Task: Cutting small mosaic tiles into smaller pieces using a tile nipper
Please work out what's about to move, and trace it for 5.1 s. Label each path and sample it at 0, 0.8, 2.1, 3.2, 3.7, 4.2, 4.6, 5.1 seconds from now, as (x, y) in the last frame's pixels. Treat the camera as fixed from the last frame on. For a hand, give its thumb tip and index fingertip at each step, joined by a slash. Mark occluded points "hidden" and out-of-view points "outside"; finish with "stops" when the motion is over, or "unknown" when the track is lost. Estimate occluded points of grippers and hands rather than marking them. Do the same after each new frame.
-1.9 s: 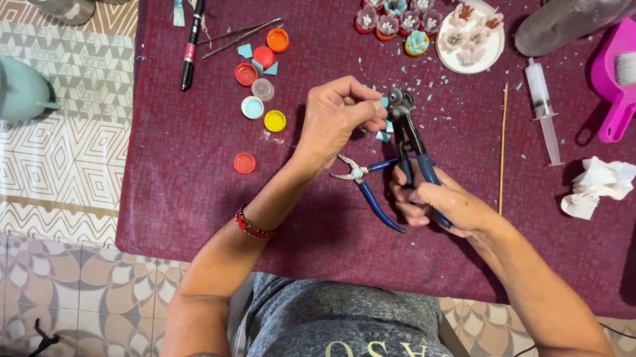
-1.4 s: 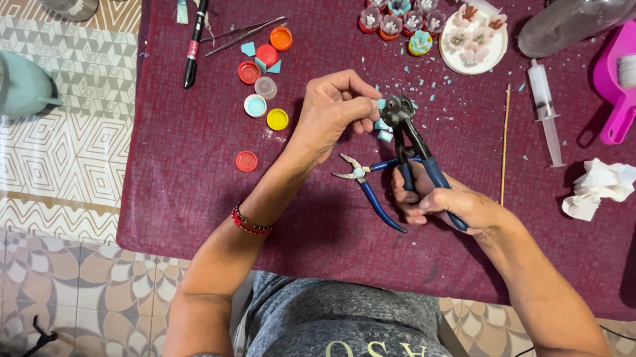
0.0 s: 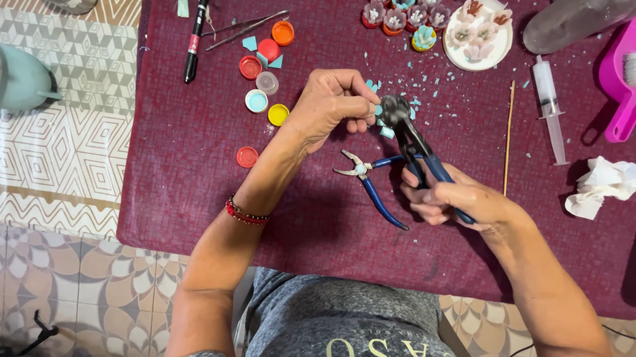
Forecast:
blue-handled wheeled tile nipper: (415, 149) (426, 137) (420, 143) (418, 144) (419, 144) (417, 145) (416, 144) (421, 140)
small light blue tile piece: (378, 110) (377, 88) (383, 99) stops
left hand: (372, 111)/(378, 100) (378, 88)/(375, 81) (381, 94)/(380, 92) (382, 98)/(382, 94) (382, 98)/(382, 92) (380, 98)/(381, 93) (378, 99)/(379, 94) (380, 96)/(383, 88)
right hand: (421, 205)/(415, 189) (426, 192)/(411, 170) (427, 201)/(401, 176) (422, 195)/(400, 175) (433, 199)/(399, 174) (432, 200)/(396, 176) (424, 197)/(407, 185) (425, 191)/(411, 179)

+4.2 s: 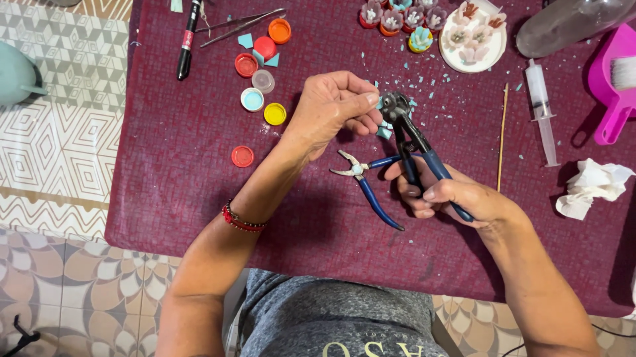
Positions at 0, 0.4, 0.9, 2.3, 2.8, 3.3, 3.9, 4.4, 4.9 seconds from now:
left hand: (378, 99)/(378, 93) (376, 99)/(376, 95) (377, 96)/(380, 89) (377, 106)/(382, 91) (377, 105)/(380, 91) (378, 108)/(383, 92) stops
right hand: (429, 201)/(392, 177) (420, 198)/(403, 186) (422, 192)/(408, 180) (422, 202)/(399, 182) (411, 202)/(410, 190) (422, 205)/(397, 182) (413, 197)/(411, 188) (425, 202)/(396, 179) (414, 202)/(400, 185)

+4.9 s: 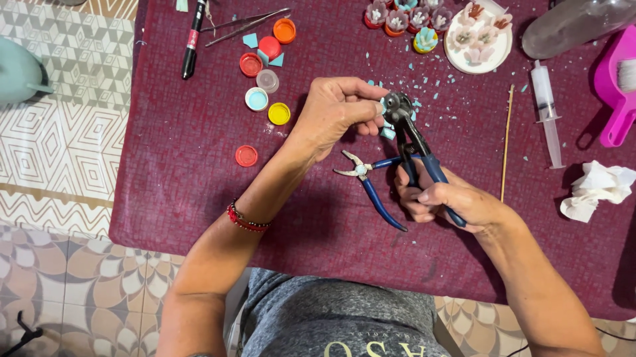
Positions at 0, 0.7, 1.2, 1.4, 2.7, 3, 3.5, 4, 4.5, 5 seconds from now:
small light blue tile piece: (383, 105) (382, 104) (385, 106) (386, 106) (384, 87) (383, 97) (386, 102) (384, 104) stops
left hand: (380, 112)/(388, 93) (380, 108)/(387, 90) (381, 113)/(386, 94) (383, 113)/(387, 96) (379, 83)/(377, 84) (377, 101)/(369, 95) (385, 108)/(386, 95) (381, 109)/(385, 97) stops
right hand: (417, 202)/(403, 185) (410, 197)/(408, 185) (422, 204)/(398, 182) (420, 203)/(399, 182) (429, 195)/(409, 174) (427, 199)/(405, 178) (426, 205)/(402, 180) (425, 204)/(404, 182) (422, 211)/(401, 185) (422, 213)/(403, 186)

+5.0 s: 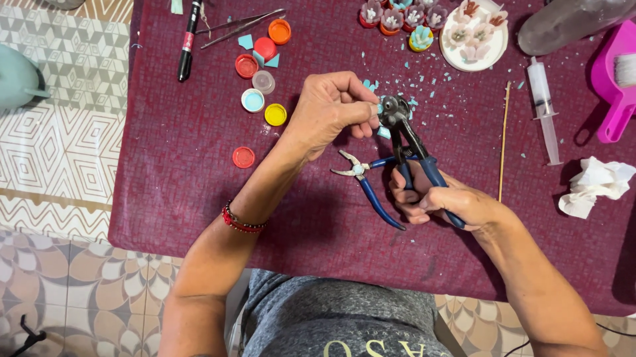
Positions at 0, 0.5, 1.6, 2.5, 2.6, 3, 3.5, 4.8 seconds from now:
small light blue tile piece: (380, 108) (382, 104) (385, 100) (382, 94) (382, 96) (383, 101) stops
left hand: (376, 112)/(380, 101) (378, 109)/(381, 97) (382, 101)/(381, 93) (384, 102)/(373, 93) (385, 104)/(371, 96) (385, 110)/(382, 95) (384, 112)/(383, 96) (379, 113)/(382, 96)
right hand: (419, 213)/(400, 186) (421, 212)/(399, 185) (414, 206)/(397, 183) (426, 197)/(403, 175) (425, 200)/(402, 178) (420, 205)/(395, 177) (422, 210)/(395, 179) (415, 197)/(405, 184)

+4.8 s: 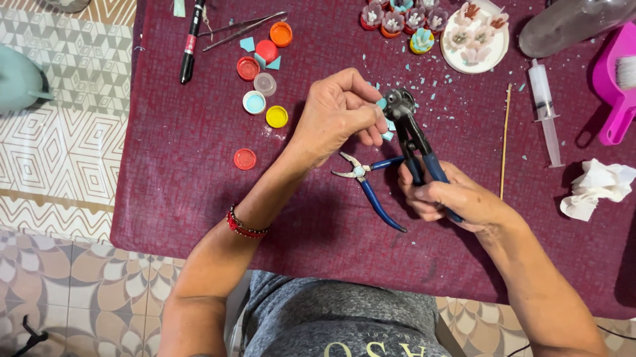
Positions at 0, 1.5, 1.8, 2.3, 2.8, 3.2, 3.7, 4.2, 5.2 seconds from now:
blue-handled wheeled tile nipper: (416, 146) (434, 129) (428, 134) (420, 143) stops
small light blue tile piece: (381, 104) (351, 56) (369, 79) (383, 99) (386, 102) (385, 103) (386, 105) stops
left hand: (379, 114)/(383, 98) (347, 58)/(343, 56) (367, 84)/(373, 62) (383, 108)/(380, 89) (387, 111)/(384, 100) (386, 110)/(381, 101) (385, 110)/(382, 101) (390, 108)/(387, 100) (390, 109)/(388, 100)
right hand: (416, 198)/(405, 185) (435, 188)/(417, 166) (431, 192)/(413, 169) (421, 199)/(397, 173) (417, 205)/(395, 181) (419, 207)/(395, 179) (412, 204)/(397, 184) (414, 205)/(393, 178) (412, 201)/(397, 185)

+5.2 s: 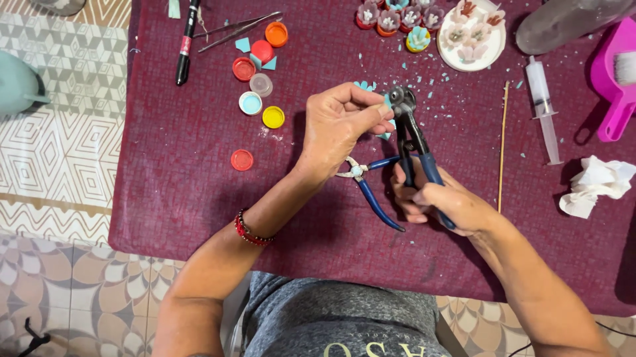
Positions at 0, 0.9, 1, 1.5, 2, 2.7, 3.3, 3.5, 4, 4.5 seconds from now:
blue-handled wheeled tile nipper: (414, 146) (414, 148) (414, 148) (417, 141) (414, 146) (411, 148) (415, 144) (426, 134) (443, 122) (434, 129)
small light blue tile piece: (388, 102) (388, 103) (388, 103) (386, 99) (381, 99) (381, 103) (383, 101) (383, 99) (345, 75) (348, 93)
left hand: (387, 108)/(385, 99) (391, 109)/(387, 101) (391, 109)/(387, 102) (387, 108)/(386, 87) (380, 106)/(379, 89) (378, 112)/(380, 99) (378, 109)/(381, 94) (382, 109)/(386, 90) (338, 74)/(350, 69) (348, 88)/(347, 83)
right hand: (411, 201)/(396, 184) (418, 210)/(392, 178) (415, 208)/(392, 180) (416, 198)/(398, 176) (419, 205)/(393, 174) (416, 206)/(401, 187) (415, 197)/(408, 180) (428, 190)/(411, 169) (444, 182)/(423, 159) (436, 193)/(417, 165)

